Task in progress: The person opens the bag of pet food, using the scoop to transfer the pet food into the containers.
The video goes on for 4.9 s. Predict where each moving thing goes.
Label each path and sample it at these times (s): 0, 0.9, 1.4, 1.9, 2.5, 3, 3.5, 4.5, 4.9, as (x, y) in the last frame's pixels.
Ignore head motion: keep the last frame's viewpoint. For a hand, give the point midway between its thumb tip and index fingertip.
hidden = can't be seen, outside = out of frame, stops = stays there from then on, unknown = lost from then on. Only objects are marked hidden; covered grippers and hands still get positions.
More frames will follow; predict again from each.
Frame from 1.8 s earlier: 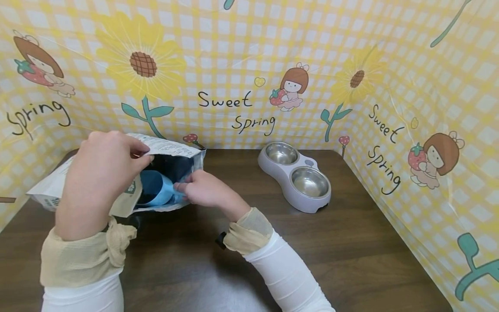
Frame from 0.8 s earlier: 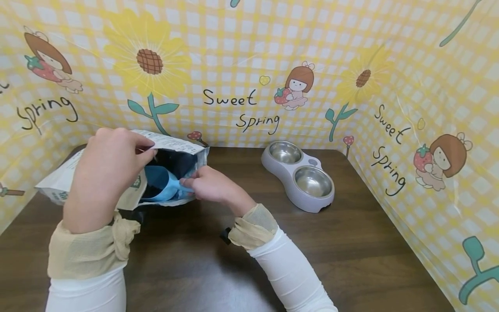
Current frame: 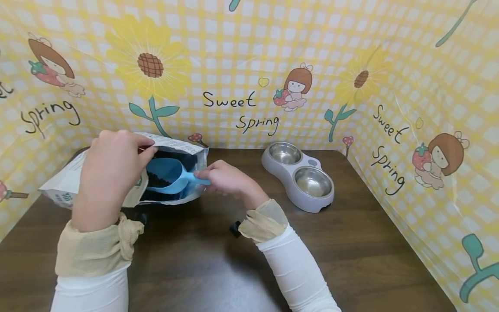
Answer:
blue plastic scoop: (172, 176) (195, 167) (204, 167) (214, 167) (239, 163) (262, 144) (287, 140) (294, 149) (295, 149)
right hand: (192, 181) (223, 172) (236, 172) (246, 171) (270, 169) (287, 158) (300, 155) (299, 161) (299, 161)

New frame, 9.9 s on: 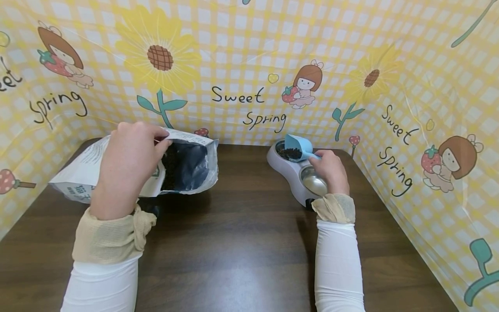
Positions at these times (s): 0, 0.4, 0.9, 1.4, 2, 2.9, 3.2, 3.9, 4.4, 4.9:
blue plastic scoop: (299, 147) (300, 147) (303, 147) (304, 147) (303, 145) (266, 148) (238, 163) (194, 164) (183, 163) (182, 160)
right hand: (302, 157) (304, 158) (306, 156) (308, 156) (306, 156) (294, 157) (271, 166) (217, 174) (197, 177) (192, 173)

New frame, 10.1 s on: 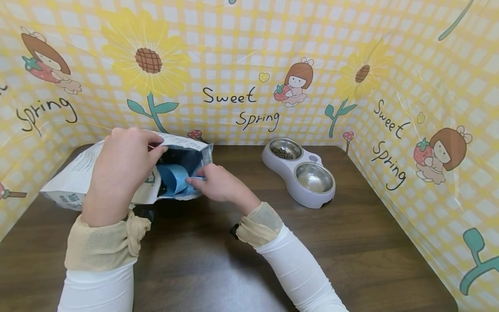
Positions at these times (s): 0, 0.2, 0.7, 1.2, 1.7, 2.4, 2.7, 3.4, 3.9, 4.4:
blue plastic scoop: (175, 178) (174, 178) (175, 178) (175, 178) (174, 177) (176, 174) (179, 172) (188, 169) (201, 167) (220, 163)
right hand: (188, 185) (188, 185) (190, 184) (191, 184) (190, 183) (192, 179) (198, 175) (216, 169) (233, 167) (252, 163)

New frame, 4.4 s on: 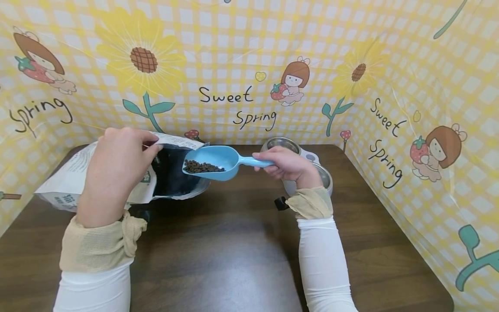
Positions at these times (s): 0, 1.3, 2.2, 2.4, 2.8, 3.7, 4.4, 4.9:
blue plastic scoop: (217, 163) (280, 131) (297, 139) (301, 141) (301, 142) (297, 144) stops
right hand: (249, 163) (294, 145) (304, 150) (306, 152) (308, 155) (304, 157) (300, 156) (300, 154)

